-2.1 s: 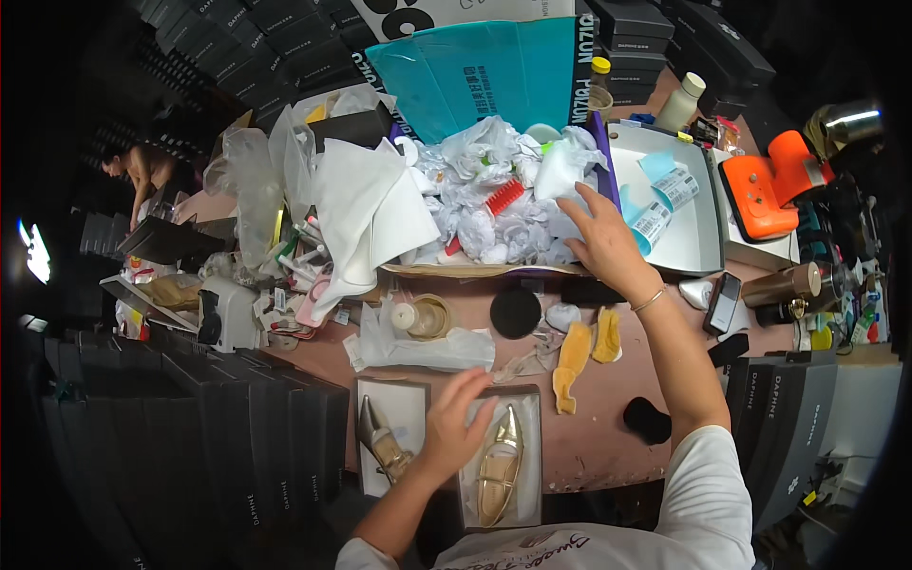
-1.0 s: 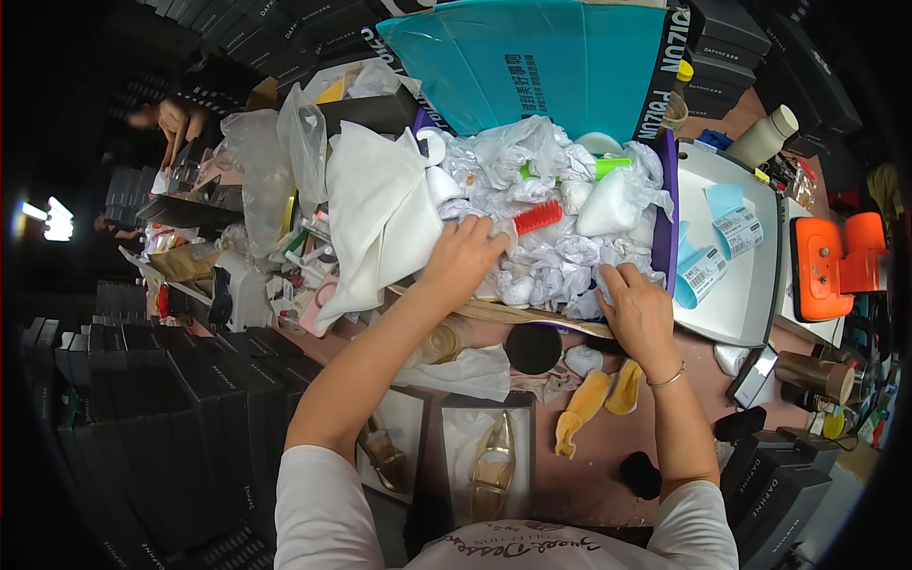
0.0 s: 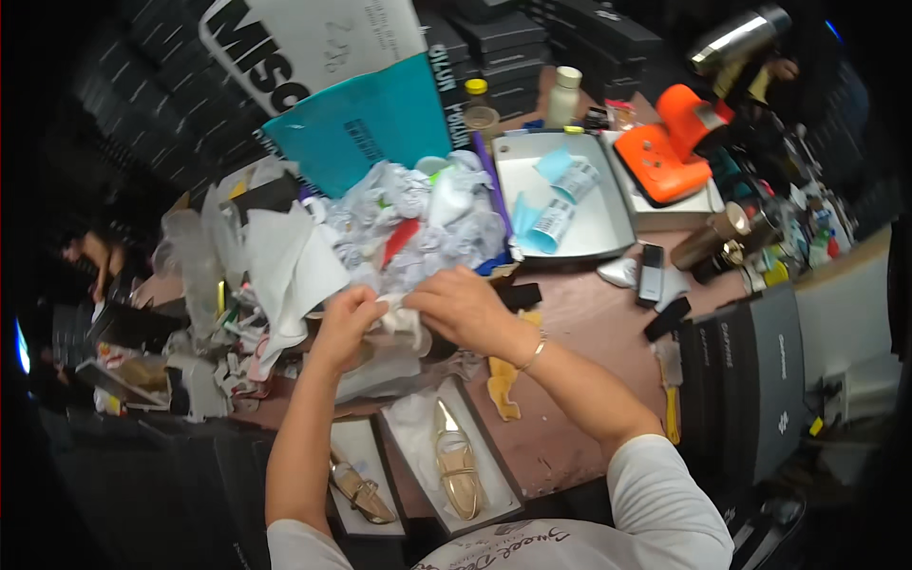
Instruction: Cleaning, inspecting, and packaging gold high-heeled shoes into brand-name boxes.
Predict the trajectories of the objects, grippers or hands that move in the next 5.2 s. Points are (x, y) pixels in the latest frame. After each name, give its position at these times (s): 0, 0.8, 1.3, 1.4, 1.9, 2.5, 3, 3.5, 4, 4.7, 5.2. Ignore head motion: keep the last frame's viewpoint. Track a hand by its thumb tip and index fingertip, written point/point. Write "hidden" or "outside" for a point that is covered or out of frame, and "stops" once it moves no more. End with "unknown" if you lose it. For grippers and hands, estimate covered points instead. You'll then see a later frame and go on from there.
white cleaning cloth: (400, 322) outside outside outside outside (526, 564) (503, 555) (513, 553) (523, 551) outside outside
gold high-heeled shoe: (456, 462) (456, 462) (456, 462) (456, 462) (456, 462) (456, 462) (456, 462) (454, 446) (388, 508) (464, 566) (460, 564)
left hand: (380, 302)/(373, 311) outside/(453, 560) (423, 558)/(429, 551) (420, 554)/(426, 546) outside (527, 558)/(537, 540) (512, 536)/(508, 528) (486, 486)/(466, 478) (358, 546)/(368, 528) (434, 541)/(476, 532) (456, 567)/(485, 541)
right hand: (424, 317)/(407, 295) outside (484, 568)/(482, 555) (484, 564)/(479, 549) (526, 554)/(524, 552) (547, 558)/(540, 559) (520, 540)/(515, 529) outside/(492, 567) (527, 518)/(516, 514) (469, 550)/(461, 547) (469, 538)/(462, 538)

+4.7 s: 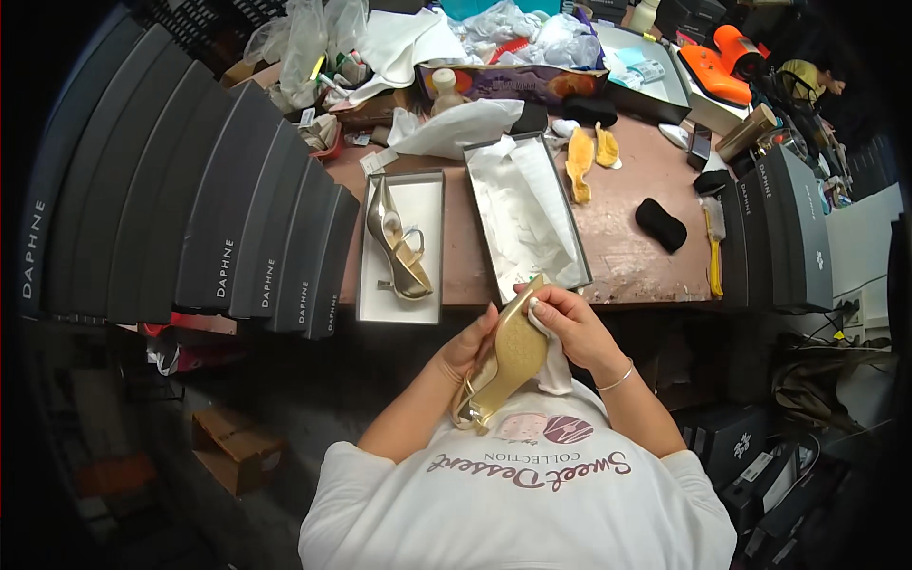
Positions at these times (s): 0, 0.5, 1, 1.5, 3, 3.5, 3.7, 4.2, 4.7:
white cleaning cloth: (553, 362) (547, 334) (538, 329) (520, 273) (550, 107) (456, 81) (479, 115) (527, 335) (507, 338)
gold high-heeled shoe: (506, 356) (504, 348) (504, 328) (487, 298) (463, 307) (448, 312) (451, 320) (492, 339) (496, 341)
small clear bottle with white cap: (446, 93) (446, 93) (446, 93) (446, 93) (518, 77) (450, 99) stops
left hand: (487, 297)/(532, 307) (503, 343)/(535, 333) (514, 336)/(522, 298) (495, 302)/(498, 273) (455, 306)/(479, 282) (437, 311)/(454, 271) (447, 310)/(460, 273) (508, 331)/(507, 295) (517, 337)/(514, 301)
right hand: (533, 304)/(521, 306) (543, 272)/(532, 278) (534, 279)/(538, 271) (519, 224)/(503, 219) (554, 71)/(568, 67) (452, 86)/(452, 70) (461, 97)/(460, 88) (522, 355)/(507, 331) (527, 358)/(504, 328)

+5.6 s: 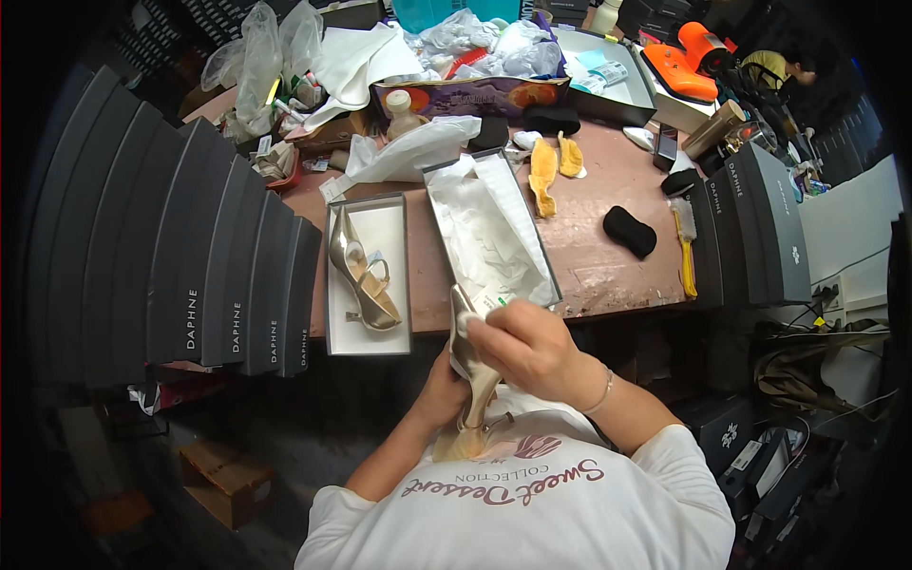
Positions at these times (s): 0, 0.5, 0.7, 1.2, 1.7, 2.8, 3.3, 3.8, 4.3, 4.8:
white cleaning cloth: (470, 325) (514, 331) (512, 380) (522, 384) (507, 380) hidden hidden hidden hidden (527, 301)
gold high-heeled shoe: (472, 370) (465, 368) (470, 373) (421, 340) (415, 331) (508, 334) (486, 353) (498, 338) (515, 319) (477, 234)
gold high-heeled shoe: (362, 274) (362, 274) (362, 274) (362, 274) (362, 274) (362, 274) (362, 274) (362, 274) (365, 264) (399, 332)
left hand: (491, 368)/(484, 326) (487, 370)/(481, 329) (490, 366)/(485, 327) (417, 312)/(449, 282) (404, 298)/(438, 267) (440, 333)/(446, 294) (447, 304)/(470, 282) (398, 314)/(393, 293) (372, 275)/(341, 261) (397, 335)/(425, 304)
right hand: (489, 354)/(477, 334) (492, 366)/(477, 348) (492, 334)/(477, 311) (511, 344)/(508, 335) (503, 366)/(498, 351) (508, 329)/(489, 325) (489, 349)/(469, 345) (490, 328)/(471, 322) (511, 307)/(483, 295) (520, 255)/(517, 256)

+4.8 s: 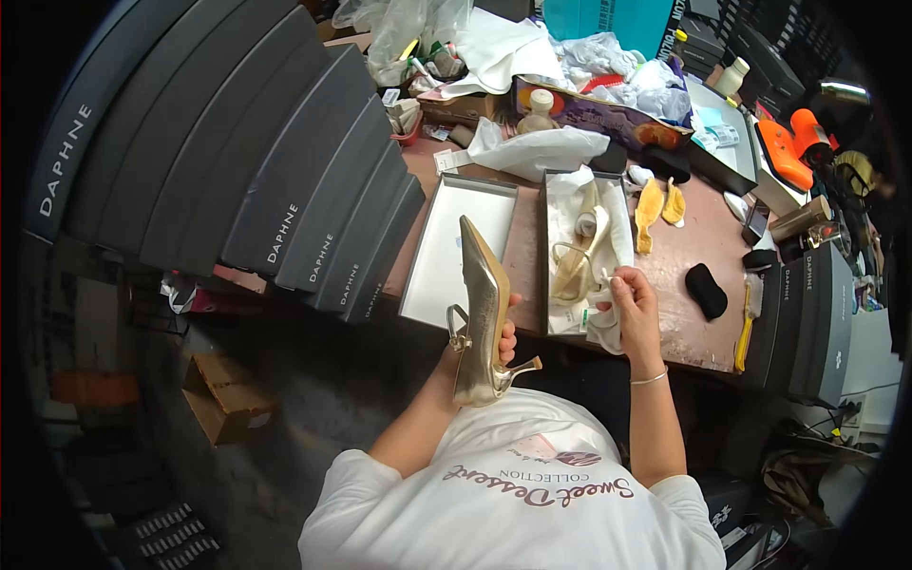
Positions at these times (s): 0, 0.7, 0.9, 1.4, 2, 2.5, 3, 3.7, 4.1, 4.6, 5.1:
white cleaning cloth: (606, 322) (580, 338) (575, 339) (618, 318) (621, 324) (614, 349) (599, 361) (587, 358) (583, 372) (586, 369) (626, 352)
gold high-heeled shoe: (482, 313) (530, 337) (535, 350) (552, 369) (547, 344) (505, 327) (522, 303) (519, 310) (483, 293) (511, 298) (451, 264)
left hand: (484, 316)/(515, 296) (534, 344)/(541, 330) (546, 363)/(548, 342) (509, 344)/(557, 352) (540, 353)/(555, 327) (484, 310)/(539, 318) (497, 292)/(515, 278) (519, 304)/(497, 276) (456, 274)/(469, 271) (516, 329)/(483, 268) (425, 239)/(463, 242)
right hand: (613, 278)/(610, 278) (576, 356)/(581, 340) (572, 353)/(570, 339) (597, 273)/(596, 264) (619, 288)/(618, 282) (611, 316)/(610, 311) (597, 328)/(595, 323) (586, 329)/(585, 322) (580, 343)/(579, 338) (580, 342)/(578, 335) (622, 320)/(621, 314)

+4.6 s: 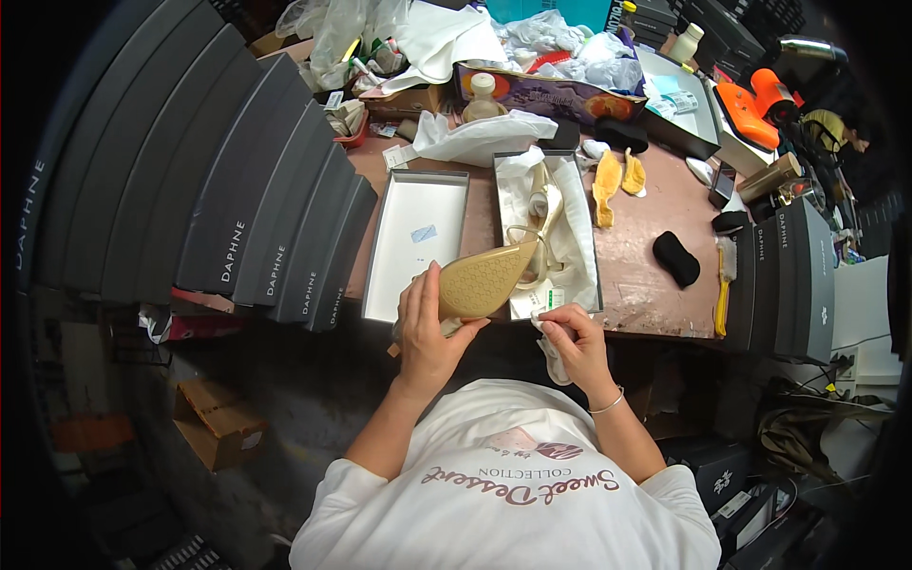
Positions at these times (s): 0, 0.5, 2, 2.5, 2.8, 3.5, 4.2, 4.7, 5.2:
white cleaning cloth: (553, 353) (590, 331) (631, 262) stops
gold high-heeled shoe: (537, 224) (537, 224) (537, 254) (537, 242) (528, 248) (539, 245) stops
gold high-heeled shoe: (467, 289) (405, 262) (414, 259) stops
left hand: (476, 320)/(433, 262) (376, 239)/(415, 238) (525, 281)/(532, 281) (547, 285)/(553, 289) (574, 281)/(582, 284) (573, 287)/(582, 287) (570, 293)/(581, 283) stops
right hand: (545, 326)/(542, 319) (586, 299)/(584, 292) (548, 289)/(551, 274) (559, 295)/(563, 282) (577, 292)/(580, 282) (588, 286)/(583, 278) (592, 285)/(582, 281) (594, 289)/(587, 283) (584, 292)/(582, 284)

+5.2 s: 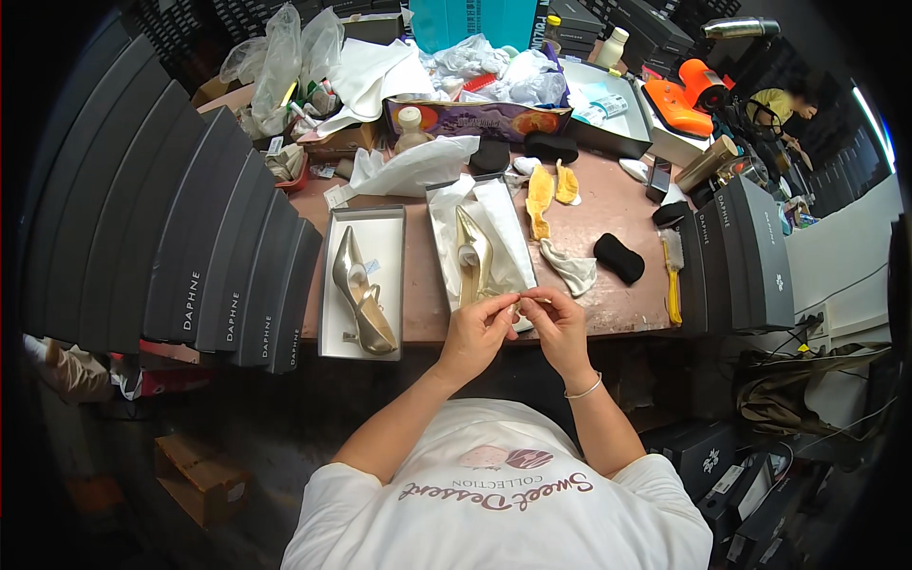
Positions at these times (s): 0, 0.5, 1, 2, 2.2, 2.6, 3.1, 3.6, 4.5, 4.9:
gold high-heeled shoe: (361, 295) (361, 295) (361, 295) (361, 295) (361, 295) (361, 295) (361, 295) (361, 295) (379, 305) (382, 313)
left hand: (511, 308)/(517, 296) (492, 302)/(501, 288) (451, 282)/(459, 264) (491, 302)/(493, 294) (489, 298)/(489, 288) (489, 302)/(490, 290) (491, 305)/(494, 296) (465, 289)/(473, 275) (366, 321)/(358, 281) (374, 324)/(374, 290)
right hand: (525, 304)/(522, 297) (516, 310)/(513, 282) (482, 288)/(481, 284) (506, 276)/(499, 274) (503, 295)/(499, 296) (499, 292)/(498, 298) (501, 271)/(495, 276) (474, 309)/(472, 284) (409, 347)/(405, 309) (414, 352)/(412, 349)

